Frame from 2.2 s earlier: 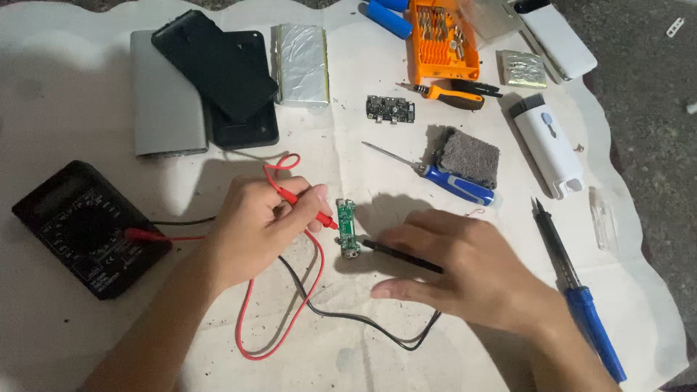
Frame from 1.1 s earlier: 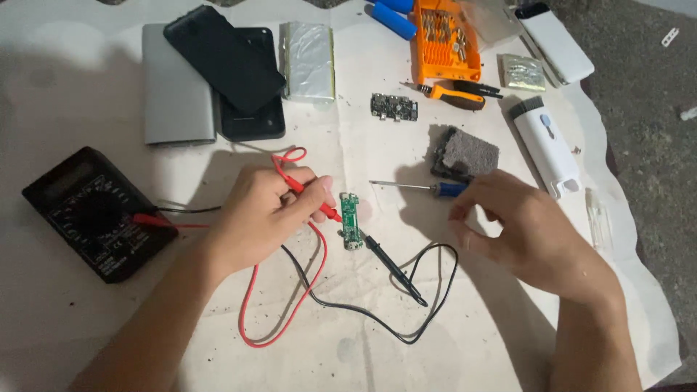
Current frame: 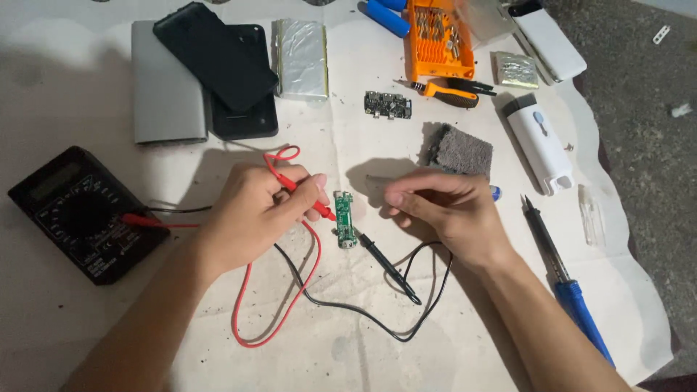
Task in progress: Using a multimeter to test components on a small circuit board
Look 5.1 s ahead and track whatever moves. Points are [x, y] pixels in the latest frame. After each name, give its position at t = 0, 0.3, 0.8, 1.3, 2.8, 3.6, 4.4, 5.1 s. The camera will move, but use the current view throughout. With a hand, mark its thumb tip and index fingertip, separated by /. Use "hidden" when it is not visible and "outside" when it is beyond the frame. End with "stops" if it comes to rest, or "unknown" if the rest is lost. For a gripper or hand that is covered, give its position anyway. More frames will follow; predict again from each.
short thin wire piece: [381, 200] [356, 202] [349, 198] [352, 203] [354, 203] [353, 200] [374, 196] [391, 193]
left hand: [321, 181]/[320, 212] [319, 182]/[319, 211] [323, 182]/[322, 212] [336, 196]/[340, 204] [334, 190]/[332, 199] [326, 181]/[319, 196] [323, 182]/[316, 200] [322, 180]/[314, 199]
right hand: [396, 200]/[388, 193] [375, 201]/[363, 193] [361, 200]/[356, 196] [358, 204]/[356, 202] [364, 213]/[361, 201] [362, 208]/[357, 204] [377, 205]/[383, 212] [380, 291]/[357, 299]

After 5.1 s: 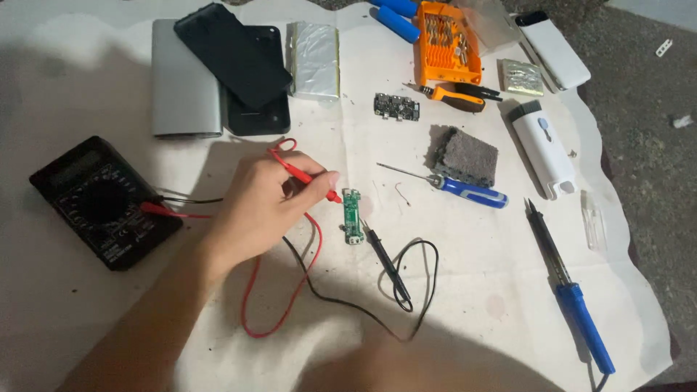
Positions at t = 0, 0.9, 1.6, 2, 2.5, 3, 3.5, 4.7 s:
black multimeter probe: [388, 266] [388, 266] [393, 257] [405, 213] [404, 219] [409, 218] [408, 218] [424, 194]
left hand: [333, 177]/[324, 196] [332, 175]/[327, 191] [336, 178]/[330, 196] [334, 180]/[332, 197] [336, 186]/[332, 205] [336, 187]/[337, 201] [337, 189]/[336, 202] [336, 188]/[339, 192]
right hand: [389, 286]/[367, 292] outside/[211, 381] [386, 255]/[397, 247] [384, 216]/[379, 214] [385, 220]/[379, 214] [387, 215]/[375, 210] [385, 217]/[375, 211] [425, 206]/[407, 178]

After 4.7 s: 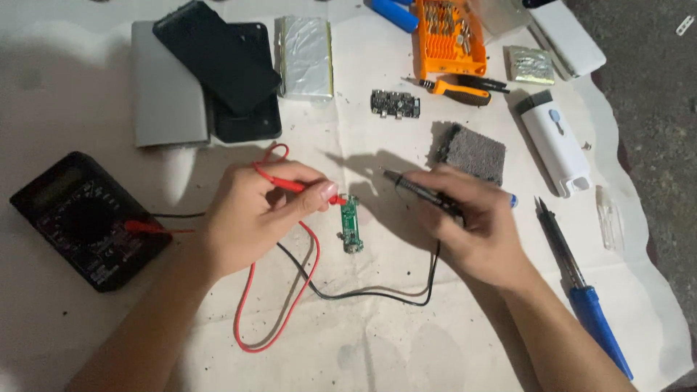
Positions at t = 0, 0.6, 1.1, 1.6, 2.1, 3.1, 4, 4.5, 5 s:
red multimeter probe: [308, 189] [308, 186] [306, 192] [306, 204] [309, 207] [311, 201] stops
black multimeter probe: [423, 193] [509, 144] [502, 185] [437, 197] [393, 233] [401, 227] stops
left hand: [328, 190]/[333, 194] [323, 186]/[329, 188] [325, 189]/[328, 205] [324, 201]/[322, 220] [329, 202]/[325, 223] [329, 197]/[326, 214] [332, 200]/[331, 215] stops
right hand: [423, 206]/[404, 177] [477, 167]/[491, 162] [519, 154]/[506, 129] [467, 167]/[434, 212] [381, 226]/[379, 237] [388, 210]/[400, 234] [386, 207]/[386, 227] [389, 205]/[396, 235] [387, 208]/[396, 237]

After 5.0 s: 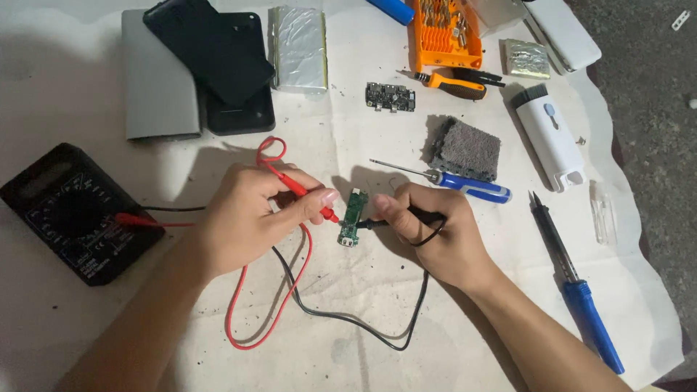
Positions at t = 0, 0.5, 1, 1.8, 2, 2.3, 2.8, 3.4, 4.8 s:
left hand: [329, 195]/[326, 209] [330, 195]/[328, 207] [336, 203]/[334, 212] [340, 204]/[337, 207] [337, 203]/[335, 208] [338, 205]/[334, 207] [338, 204]/[336, 205] [337, 203]/[335, 206] [322, 183]/[309, 215]
right hand: [381, 201]/[390, 231] [382, 197]/[377, 222] [380, 200]/[377, 227] [386, 200]/[385, 228] [383, 200]/[382, 229] [380, 207]/[376, 228] [385, 202]/[383, 229] [384, 203]/[378, 228] [396, 187]/[399, 227]

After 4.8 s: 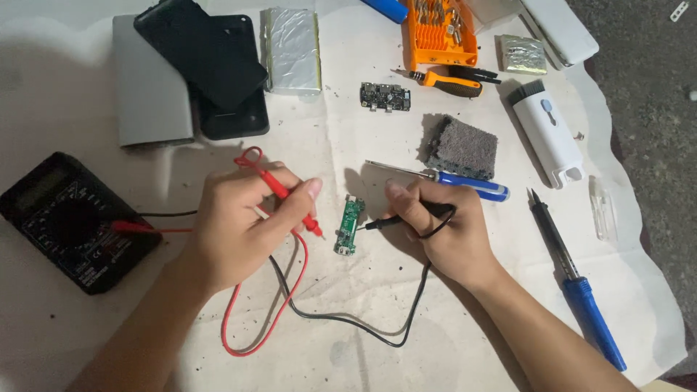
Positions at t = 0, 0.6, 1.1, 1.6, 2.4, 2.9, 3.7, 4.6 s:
red multimeter probe: [292, 204] [309, 220] [311, 219] [313, 222] [310, 210] [296, 187] [316, 195] [316, 194]
black multimeter probe: [403, 217] [393, 231] [410, 207] [417, 203] [402, 229] [397, 217] [411, 186] [413, 191]
small green circuit board: [348, 225] [349, 225] [351, 230] [355, 226] [358, 219] [359, 202] [366, 202] [367, 200]
left hand: [317, 186]/[304, 218] [338, 214]/[320, 235] [336, 211]/[315, 234] [338, 215]/[321, 231] [335, 207]/[326, 220] [317, 178]/[315, 183] [336, 186]/[331, 196] [337, 188]/[332, 193]
right hand: [392, 188]/[396, 227] [371, 215]/[389, 249] [398, 187]/[398, 216] [406, 176]/[403, 208] [379, 209]/[380, 236] [375, 205]/[359, 209] [397, 173]/[394, 203] [394, 181]/[391, 202]

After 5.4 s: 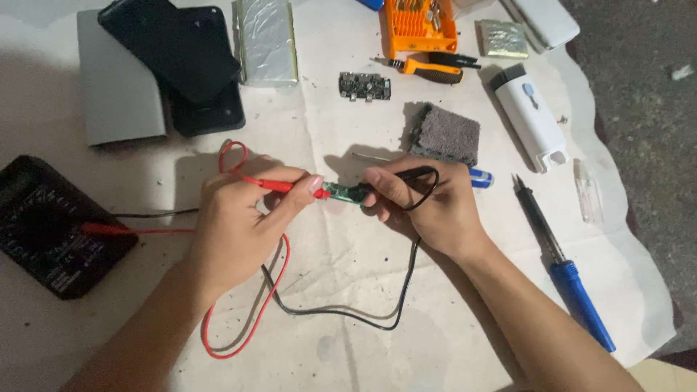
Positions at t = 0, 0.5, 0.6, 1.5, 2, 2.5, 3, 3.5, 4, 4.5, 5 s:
red multimeter probe: [293, 188] [292, 188] [292, 188] [295, 190] [302, 201] [303, 199] [292, 189] stops
left hand: [313, 184]/[311, 186] [312, 180]/[312, 185] [313, 179]/[313, 186] [316, 183]/[313, 188] [328, 195]/[319, 195] [330, 189]/[320, 191] [311, 179]/[306, 184] [312, 179]/[310, 184] [312, 178]/[312, 182] [308, 176]/[305, 188] [314, 182]/[310, 184]

